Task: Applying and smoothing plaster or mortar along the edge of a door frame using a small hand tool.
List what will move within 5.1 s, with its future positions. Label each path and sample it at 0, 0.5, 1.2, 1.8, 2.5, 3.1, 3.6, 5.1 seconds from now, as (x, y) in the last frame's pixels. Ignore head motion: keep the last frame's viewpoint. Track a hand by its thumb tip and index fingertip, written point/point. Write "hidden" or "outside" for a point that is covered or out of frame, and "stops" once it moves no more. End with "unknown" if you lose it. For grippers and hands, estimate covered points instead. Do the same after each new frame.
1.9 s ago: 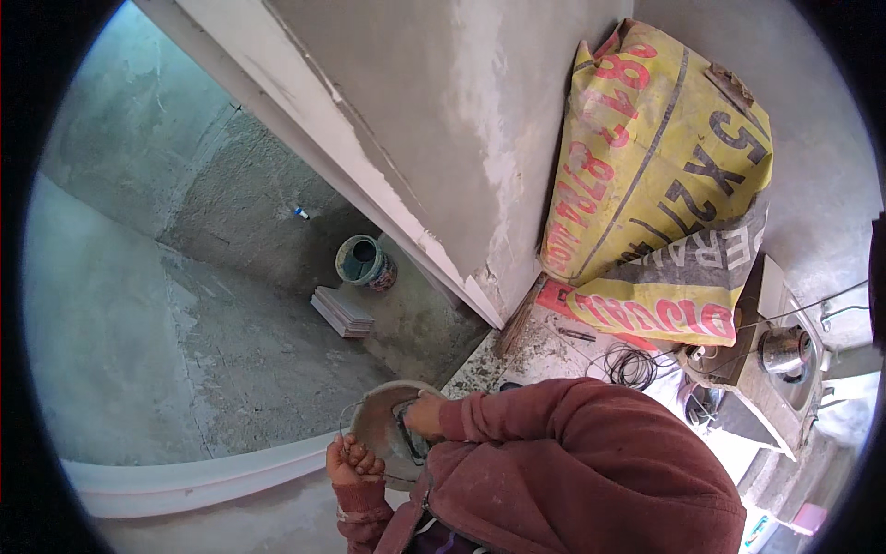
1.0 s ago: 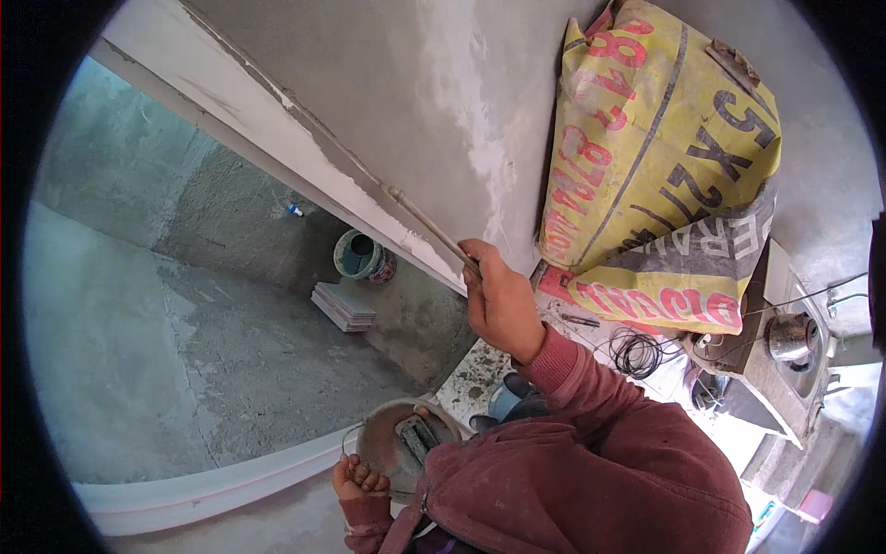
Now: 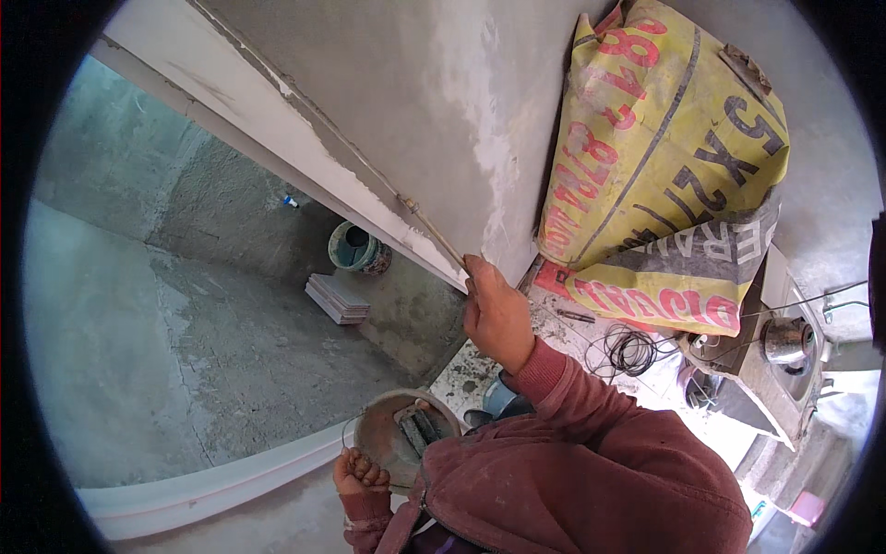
mortar bucket with wire handle: (403, 436) (403, 434) (399, 432) (401, 431) (397, 445) (385, 461) (388, 455) (372, 480)
thin long-handled brush: (436, 235) (439, 234) (437, 238) (444, 246) (410, 322) (449, 236) (450, 228) (268, 412)
left hand: (342, 450)/(353, 460) (344, 447)/(354, 459) (341, 443)/(352, 455) (343, 443)/(353, 458) (348, 460)/(359, 469) (345, 475)/(356, 483) (345, 466)/(356, 476) (366, 480)/(374, 491)
right hand: (476, 295)/(470, 259) (477, 291)/(472, 260) (477, 299)/(470, 265) (481, 305)/(475, 270) (452, 346)/(443, 322) (480, 273)/(470, 239) (481, 274)/(474, 241) (297, 409)/(280, 401)

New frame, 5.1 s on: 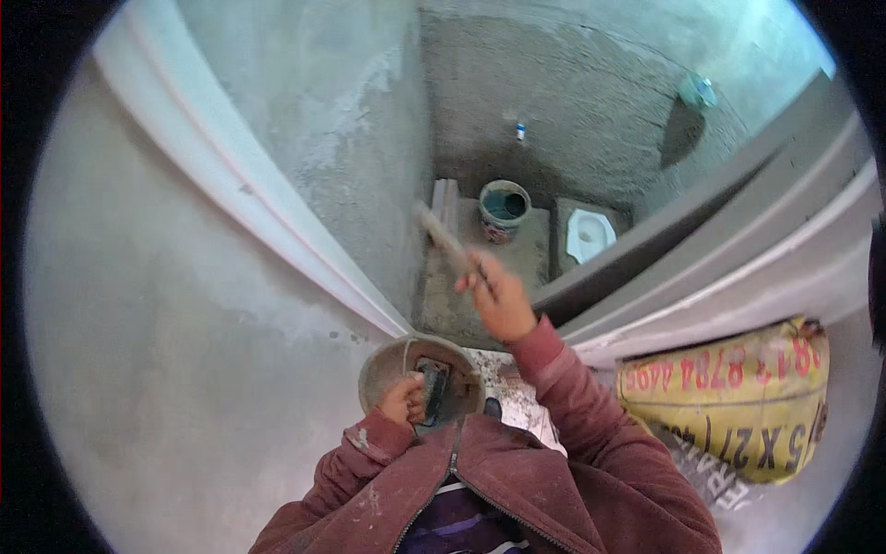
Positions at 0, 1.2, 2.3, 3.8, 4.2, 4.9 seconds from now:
mortar bucket with wire handle: (422, 379) (383, 385) (440, 358) (468, 382) stops
thin long-handled brush: (448, 244) (431, 390) (509, 369) (676, 343) (678, 331) (673, 325)
left hand: (417, 374)/(410, 388) (379, 357)/(374, 369) (450, 350)/(456, 349) (412, 332)/(415, 352) (400, 343)/(396, 367) (413, 351)/(408, 370)
right hand: (480, 276)/(474, 254) (452, 377)/(452, 376) (546, 387)/(541, 378) (657, 377)/(675, 365) (664, 366)/(680, 352) (655, 364)/(676, 347)

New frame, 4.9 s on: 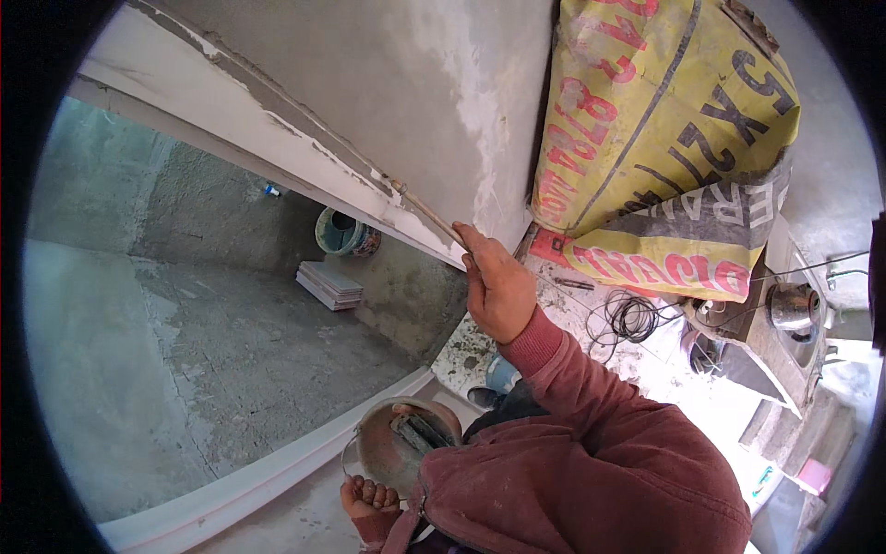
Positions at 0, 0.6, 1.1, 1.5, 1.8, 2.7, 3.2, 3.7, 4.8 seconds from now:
thin long-handled brush: (431, 216) (435, 221) (440, 223) (416, 307) (418, 309) (423, 313) (444, 227) (440, 224) hidden
left hand: (346, 475)/(358, 488) (343, 474)/(357, 487) (343, 473)/(357, 487) (343, 474)/(356, 487) (342, 460)/(356, 469) (336, 460)/(350, 469) (348, 463)/(360, 474) (349, 462)/(362, 474) (339, 436)/(351, 443)
right hand: (474, 262)/(463, 227) (479, 270)/(467, 230) (485, 274)/(473, 235) (462, 340)/(442, 314) (422, 433)/(422, 431) (472, 346)/(461, 321) (479, 259)/(468, 229) (473, 259)/(462, 232) (445, 414)/(444, 413)

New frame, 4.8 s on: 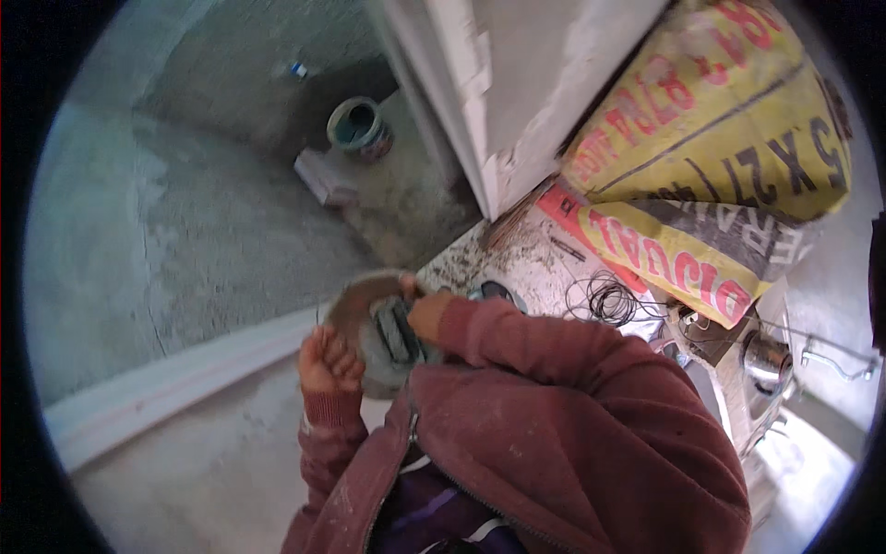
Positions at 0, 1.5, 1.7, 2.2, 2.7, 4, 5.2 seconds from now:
mortar bucket with wire handle: (382, 332) (396, 330) (400, 327) (402, 326) (404, 327) (404, 326) (401, 306)
thin long-handled brush: hidden (507, 127) (505, 123) (502, 128) (501, 139) (503, 134) (465, 283)
left hand: (314, 329)/(325, 339) (330, 340)/(336, 353) (333, 339)/(338, 353) (337, 339)/(341, 352) (339, 338)/(342, 351) (340, 337)/(344, 348) (347, 287)/(353, 299)
right hand: (428, 331)/(425, 331) (530, 168)/(526, 144) (526, 167)/(521, 144) (524, 167)/(519, 144) (524, 179)/(520, 157) (523, 171)/(519, 149) (495, 287)/(494, 281)

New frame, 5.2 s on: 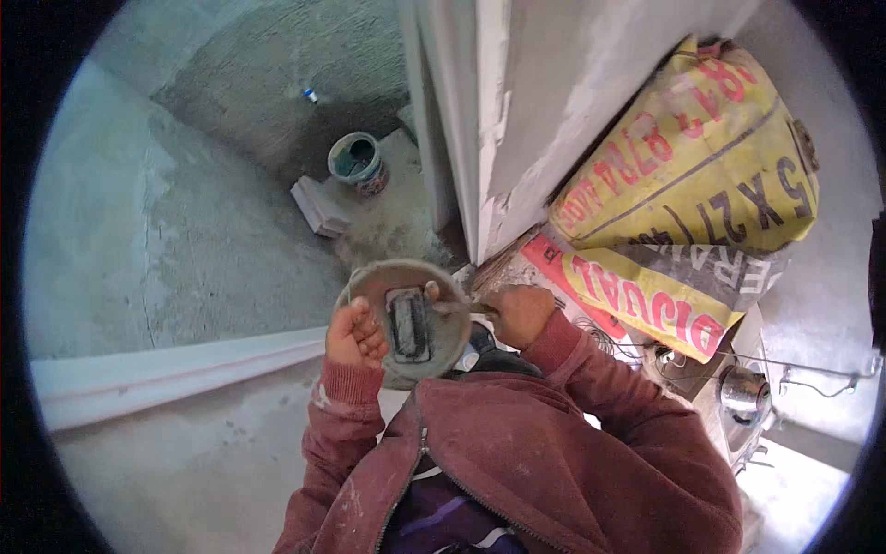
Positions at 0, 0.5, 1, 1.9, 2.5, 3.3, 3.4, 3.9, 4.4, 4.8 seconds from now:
mortar bucket with wire handle: (406, 321) (410, 337) (415, 335) (417, 331) (425, 331) (406, 330) (399, 334) (400, 331) (410, 341) (412, 342)
thin long-handled brush: (464, 307) (523, 174) (515, 172) (512, 180) (510, 188) (444, 291) (432, 309) (448, 283) (508, 184) (505, 178)
left hand: (356, 298)/(360, 310) (352, 323)/(353, 339) (355, 322)/(357, 338) (356, 318)/(359, 333) (363, 317)/(366, 333) (361, 312)/(367, 320) (355, 314)/(360, 323) (340, 313)/(346, 326) (343, 332)/(346, 345) (344, 336)/(347, 352)
right hand: (491, 313)/(490, 308) (538, 216)/(543, 190) (527, 211)/(530, 186) (522, 217)/(525, 191) (522, 220)/(524, 197) (441, 320)/(443, 320) (456, 303)/(458, 302) (491, 302)/(489, 292) (524, 218)/(519, 201) (519, 213)/(517, 194)

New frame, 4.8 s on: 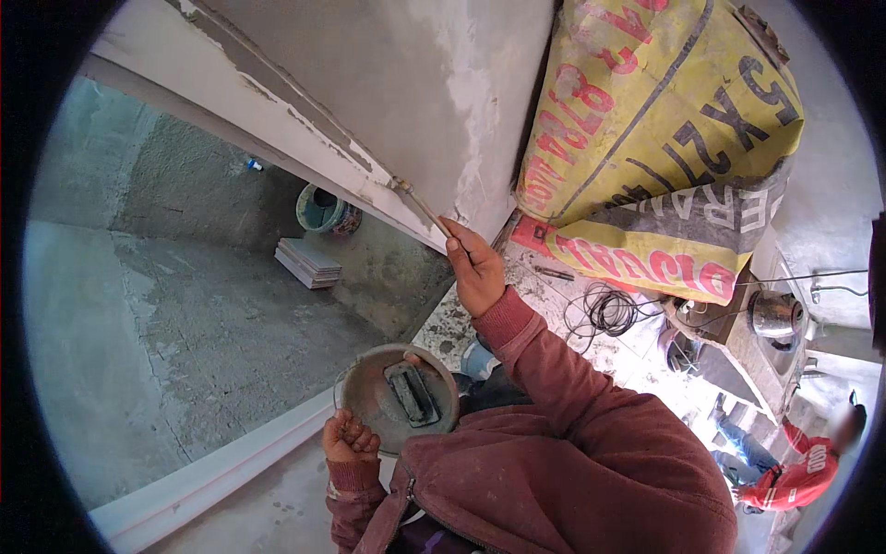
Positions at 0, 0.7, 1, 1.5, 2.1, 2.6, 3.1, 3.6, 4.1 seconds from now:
mortar bucket with wire handle: (400, 397) (402, 399) (400, 397) (400, 396) (400, 397) (380, 421) (343, 451) (353, 476) (341, 478)
thin long-handled brush: (426, 211) (424, 206) (426, 207) (428, 209) (435, 215) (412, 315) (284, 314) (160, 308) (337, 424)
left hand: (336, 411)/(343, 425) (338, 410)/(347, 427) (340, 412)/(346, 423) (340, 410)/(346, 420) (342, 412)/(347, 422) (336, 429)/(345, 437) (311, 439)/(322, 446) (342, 460)/(351, 474) (331, 470)/(341, 482)
right hand: (453, 242)/(446, 221) (448, 238)/(442, 213) (451, 239)/(445, 215) (453, 240)/(447, 218) (455, 240)/(449, 221) (438, 334)/(425, 317) (405, 393)/(409, 388) (190, 343)/(192, 340) (339, 415)/(340, 403)

